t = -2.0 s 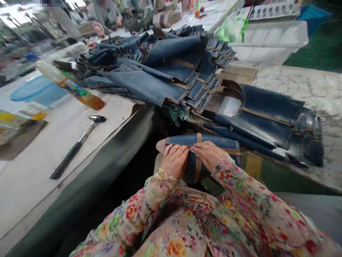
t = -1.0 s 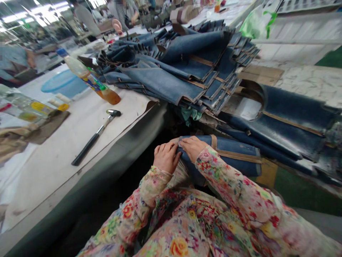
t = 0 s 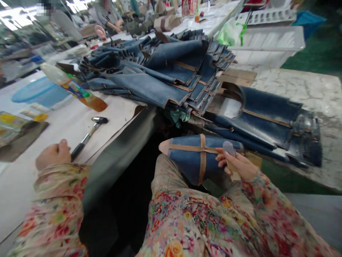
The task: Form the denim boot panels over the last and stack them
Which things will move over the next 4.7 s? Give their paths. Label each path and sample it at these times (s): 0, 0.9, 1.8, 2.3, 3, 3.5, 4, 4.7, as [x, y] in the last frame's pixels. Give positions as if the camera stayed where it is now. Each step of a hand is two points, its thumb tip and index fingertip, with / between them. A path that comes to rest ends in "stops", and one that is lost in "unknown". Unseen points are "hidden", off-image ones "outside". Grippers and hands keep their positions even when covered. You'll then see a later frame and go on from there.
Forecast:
black-handled hammer: [83, 143] [167, 162] [185, 166] [213, 165] [165, 153] [95, 135] [90, 136] [90, 136]
small grey scraper tool: [230, 151] [234, 158] [233, 172] [228, 178] [228, 178] [255, 162] [250, 152] [253, 152]
left hand: [70, 145]/[69, 151] [161, 172]/[162, 171] [175, 172]/[176, 169] [200, 170]/[201, 166] [161, 159]/[161, 155] [91, 144]/[87, 140] [158, 150]/[159, 151] [172, 145]/[170, 148]
right hand: [223, 152]/[216, 151] [228, 159]/[220, 157] [227, 172]/[222, 165] [226, 180]/[222, 167] [226, 181]/[222, 167] [250, 163]/[247, 154] [241, 152]/[242, 155] [244, 152]/[242, 155]

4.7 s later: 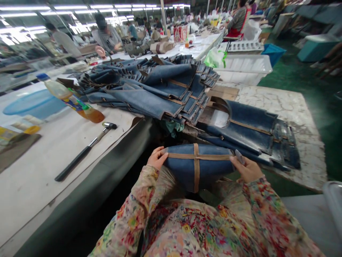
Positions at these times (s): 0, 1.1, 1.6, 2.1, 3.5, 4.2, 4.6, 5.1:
blue denim boot panel: [254, 126] [254, 126] [254, 126] hidden [266, 128] [174, 97] [177, 130] [196, 163]
small grey scraper tool: [240, 157] hidden hidden hidden hidden [306, 73] [229, 99] [242, 152]
left hand: [168, 153]/[166, 157] [192, 132]/[193, 129] [211, 150]/[211, 148] [210, 147]/[210, 148] [229, 109]/[225, 110] [110, 120]/[104, 111] [142, 147]/[140, 141] [164, 172]/[165, 161]

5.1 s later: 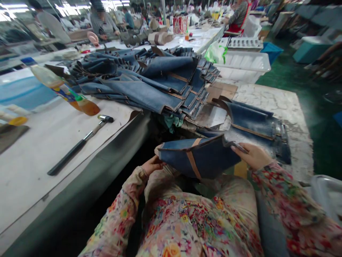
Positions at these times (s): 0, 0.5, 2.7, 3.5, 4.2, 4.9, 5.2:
blue denim boot panel: [196, 157] [197, 153] [202, 154] [206, 152] [205, 150] [202, 151] [201, 153]
small grey scraper tool: [240, 148] [245, 162] [238, 159] [234, 158] [229, 157] [204, 153] [202, 154]
left hand: [163, 166]/[164, 156] [156, 144]/[164, 145] [213, 161]/[221, 154] [227, 165]/[227, 155] [224, 166]/[222, 156] [198, 159]/[200, 153] [191, 162]/[194, 153]
right hand: [233, 149]/[239, 155] [236, 163]/[233, 159] [231, 160]/[226, 157] unknown

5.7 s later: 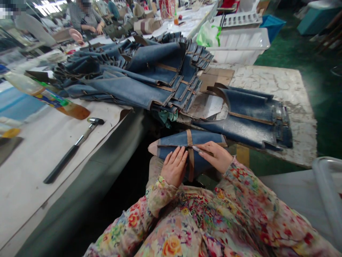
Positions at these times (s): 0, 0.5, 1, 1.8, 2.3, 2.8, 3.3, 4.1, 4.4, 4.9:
small grey scraper tool: [197, 148] [196, 148] [196, 147] [196, 148] [195, 148] [193, 149] [192, 145] [181, 147] [170, 147] [158, 148]
left hand: [185, 163]/[188, 153] [185, 161]/[187, 150] [183, 156]/[183, 148] [183, 148]/[180, 148] [186, 149]/[188, 149] [186, 153]/[190, 150] [186, 154]/[191, 149] [172, 153]/[175, 147] [165, 154]/[168, 148] [157, 156]/[156, 148]
right hand: [200, 153]/[194, 147] [199, 151]/[192, 148] [200, 151]/[193, 148] [200, 151]/[193, 147] [199, 150]/[192, 147] [198, 153]/[192, 148] [197, 148]/[191, 144] [185, 151]/[179, 148] [173, 151]/[168, 148] [162, 151]/[158, 150]

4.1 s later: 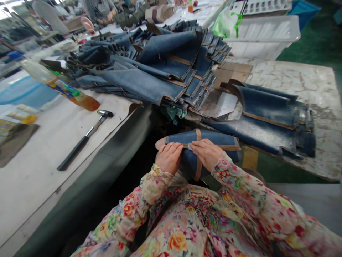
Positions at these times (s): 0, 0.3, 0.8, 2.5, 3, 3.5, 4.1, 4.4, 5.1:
black-handled hammer: [88, 136] [88, 136] [88, 136] hidden hidden [185, 171] [220, 167] [221, 166] [129, 148]
small grey scraper tool: [190, 146] [178, 146] [166, 145] [224, 155] [225, 155] [224, 159] [226, 161] [226, 162] [206, 155]
left hand: [180, 152]/[184, 147] [173, 153]/[176, 147] [165, 154]/[164, 145] unknown
right hand: [194, 151]/[188, 147] [182, 150]/[176, 147] [170, 150]/[165, 147] [228, 162]/[222, 153] [230, 163]/[224, 154] [231, 169]/[224, 157] [234, 171]/[226, 158] [234, 172]/[227, 159] [216, 160]/[206, 150]

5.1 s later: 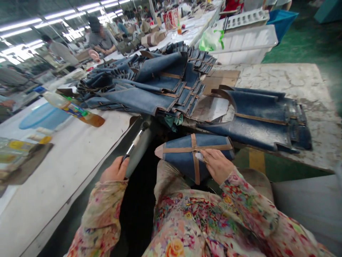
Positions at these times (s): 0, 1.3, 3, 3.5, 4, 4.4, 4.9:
black-handled hammer: [127, 154] [104, 139] stops
blue denim boot panel: [195, 154] [193, 155] [112, 139] hidden hidden hidden hidden
small grey scraper tool: [199, 156] [190, 155] hidden outside outside [337, 133] [277, 153]
left hand: [127, 160]/[126, 161] [134, 161]/[134, 155] unknown
right hand: [208, 160]/[199, 151] [198, 158]/[191, 151] unknown

